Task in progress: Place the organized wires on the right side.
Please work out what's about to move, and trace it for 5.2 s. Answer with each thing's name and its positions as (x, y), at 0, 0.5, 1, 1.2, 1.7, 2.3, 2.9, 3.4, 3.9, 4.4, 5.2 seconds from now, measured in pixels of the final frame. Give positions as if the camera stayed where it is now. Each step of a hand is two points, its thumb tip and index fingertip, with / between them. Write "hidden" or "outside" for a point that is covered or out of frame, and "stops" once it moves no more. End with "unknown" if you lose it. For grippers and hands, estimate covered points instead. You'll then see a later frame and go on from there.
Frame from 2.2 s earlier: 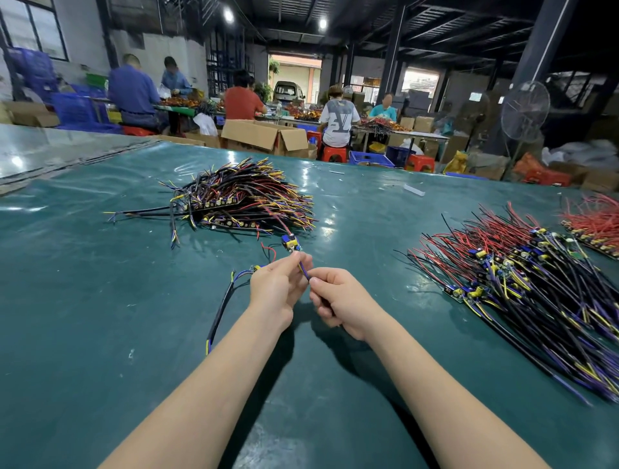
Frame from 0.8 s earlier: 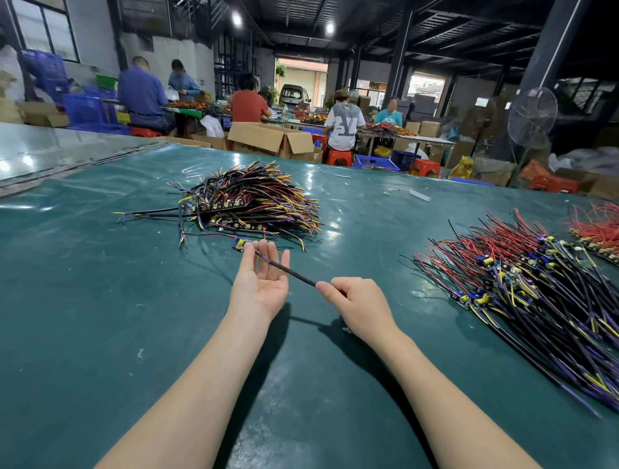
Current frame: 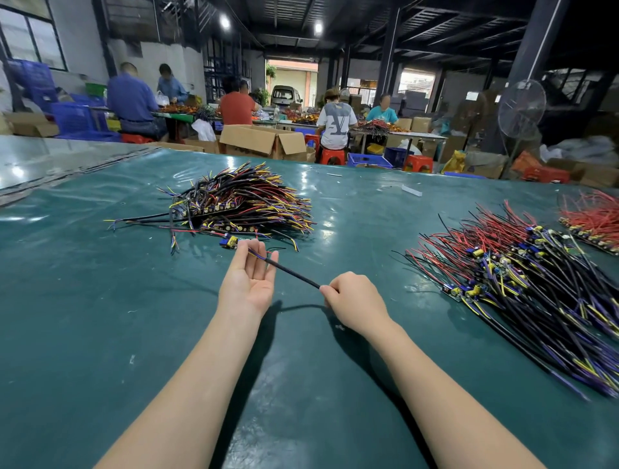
wire harness with small circuit board: (232, 242) (234, 246) (253, 245) (263, 244) (253, 241) (228, 251) (207, 255) (189, 246) (197, 235) (216, 234) (244, 241)
left hand: (248, 237)/(253, 243) (249, 240)/(255, 245) (272, 245)/(275, 248) (280, 246)/(284, 244) (271, 239)/(277, 239) (242, 245)/(247, 244) (223, 246)/(229, 247) (212, 241)/(214, 244) (215, 232)/(218, 239) (234, 235)/(238, 242) (256, 244)/(257, 249)
right hand: (326, 284)/(336, 305) (314, 276)/(312, 274) (300, 276)/(309, 283) (311, 275)/(317, 293) (315, 276)/(322, 302) (330, 280)/(319, 290) (305, 292)/(315, 302) (297, 300)/(300, 310) (303, 300)/(309, 305) (308, 300)/(300, 303) (295, 342)/(308, 353)

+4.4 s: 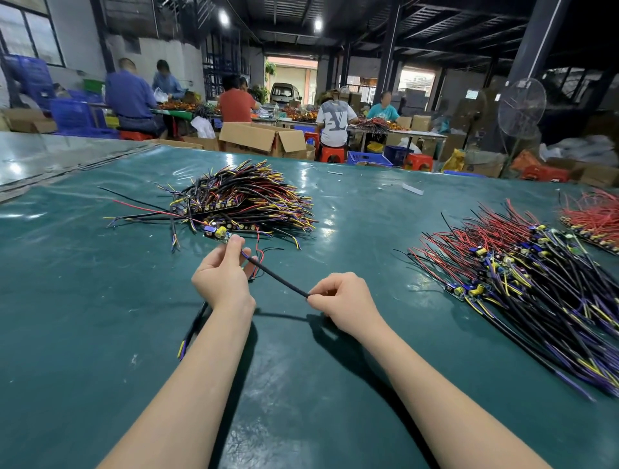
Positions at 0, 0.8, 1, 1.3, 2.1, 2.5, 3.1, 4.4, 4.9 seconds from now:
wire harness with small circuit board: (219, 232) (247, 239) (319, 269) (332, 273) (342, 270) (341, 270) (335, 268) (346, 266) (353, 263)
left hand: (237, 234)/(241, 241) (259, 242)/(260, 248) (314, 278)/(314, 290) (323, 282)/(332, 290) (328, 292)/(332, 302) (321, 286)/(324, 288) (325, 278)/(330, 290) (328, 271)/(327, 295) (332, 278)/(333, 297)
right hand: (312, 299)/(304, 302) (300, 342)/(313, 352) (324, 265)/(316, 287) (328, 266)/(329, 277) (331, 266)/(338, 270) (329, 268)/(338, 268) (328, 267)/(334, 270) (321, 267)/(331, 275) (332, 264)/(341, 276)

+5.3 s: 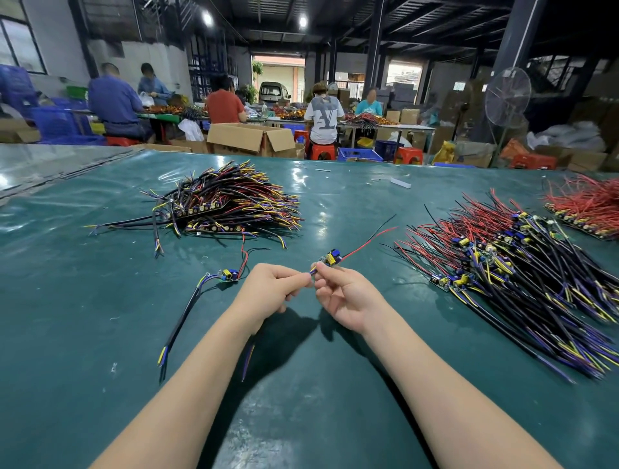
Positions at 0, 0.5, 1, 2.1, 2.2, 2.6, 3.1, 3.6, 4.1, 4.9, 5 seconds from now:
wire harness with small circuit board: (332, 258) (338, 253) (348, 247) (387, 257) (390, 257) (391, 257) (383, 257) (376, 250) (373, 249) (339, 253) (349, 254)
left hand: (307, 276)/(312, 288) (316, 274)/(321, 293) (325, 282)/(333, 296) (317, 282)/(305, 312) (315, 283)/(310, 312) (330, 306)/(332, 325) (334, 315)/(335, 333) (319, 333)/(325, 345) (275, 277)/(299, 290) (310, 290)/(318, 304) (312, 281)/(291, 301)
right hand: (312, 264)/(313, 269) (323, 256)/(323, 265) (332, 253)/(332, 263) (372, 252)/(370, 259) (376, 252)/(374, 258) (376, 253)/(373, 258) (368, 255)/(366, 260) (361, 250)/(362, 258) (358, 247)/(357, 255) (324, 258)/(325, 267) (331, 256)/(333, 264)

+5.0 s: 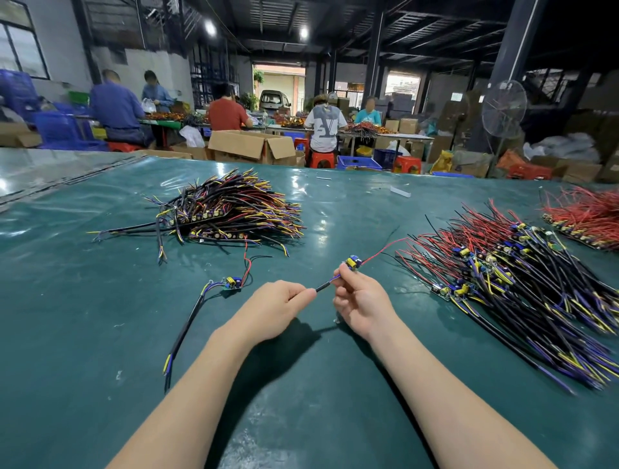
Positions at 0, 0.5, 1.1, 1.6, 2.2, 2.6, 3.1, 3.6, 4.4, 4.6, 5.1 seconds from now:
wire harness with small circuit board: (352, 263) (384, 261) (356, 260) (327, 274) (316, 284) (322, 294) (315, 293) (315, 281) (280, 278) (282, 289) (282, 285)
left hand: (315, 289)/(295, 310) (330, 294)/(300, 309) (301, 268)/(315, 279) (303, 273)/(315, 295) (308, 294)/(318, 298) (314, 310)/(326, 311) (305, 309)/(317, 313) (316, 296)/(324, 297) (296, 276)/(290, 277) (298, 283)/(291, 283) (298, 283)/(293, 284)
right hand: (334, 265)/(336, 273) (366, 261)/(368, 268) (338, 261)/(337, 268) (307, 278)/(317, 294) (323, 274)/(319, 275) (346, 273)/(347, 270) (394, 262)/(390, 266) (314, 273)/(316, 276) (314, 283)/(306, 287) (306, 286)/(300, 284) (314, 279)/(315, 282)

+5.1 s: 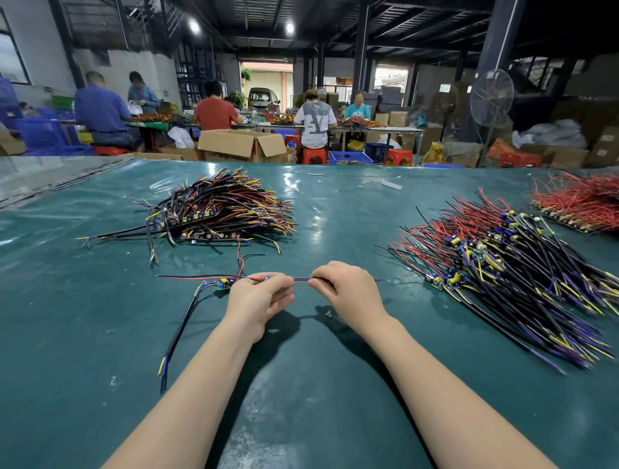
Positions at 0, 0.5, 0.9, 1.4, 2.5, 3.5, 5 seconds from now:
wire harness with small circuit board: (276, 281) (277, 280) (277, 281) (275, 282) (295, 294) (426, 279) (426, 279)
wire harness with small circuit board: (225, 282) (225, 282) (225, 282) (225, 282) (225, 282) (261, 286) (298, 297)
left hand: (292, 279)/(286, 280) (294, 275)/(289, 274) (290, 272)/(288, 272) (286, 274)/(283, 275) (282, 285)/(289, 286) (257, 291)/(264, 278) (308, 281)/(301, 283)
right hand: (307, 274)/(309, 277) (315, 267)/(317, 276) (336, 261)/(335, 274) (372, 253)/(369, 264) (295, 289)/(300, 286) (353, 273)/(349, 270) (309, 275)/(309, 269)

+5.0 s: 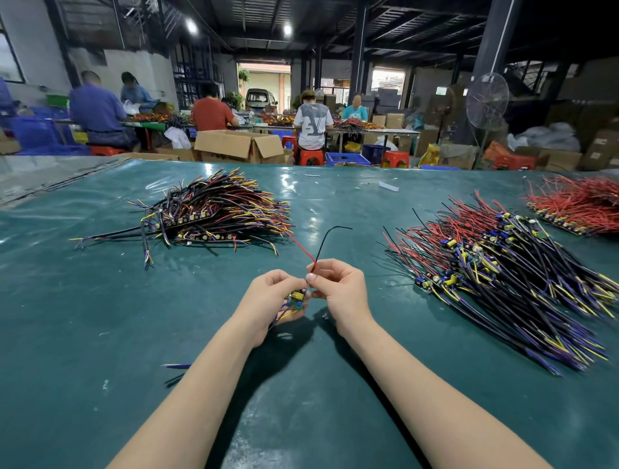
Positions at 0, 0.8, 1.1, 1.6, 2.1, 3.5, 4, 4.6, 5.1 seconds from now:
wire harness with small circuit board: (294, 300) (296, 319) (295, 313) (298, 307) (303, 310) (293, 311) (290, 310) (290, 308) (295, 313)
left hand: (304, 283)/(297, 286) (300, 305)/(299, 302) (306, 295)/(315, 302) (313, 295)/(319, 304) (314, 303)/(323, 308) (300, 301)/(306, 306) (297, 300)/(301, 305) (306, 288)/(315, 294) (310, 298)/(319, 300)
right hand: (305, 277)/(305, 272) (330, 265)/(334, 258) (334, 263)/(333, 259) (342, 265)/(342, 260) (375, 253)/(376, 252) (301, 289)/(306, 284) (307, 279)/(315, 275) (318, 267)/(324, 267) (337, 259)/(343, 261)

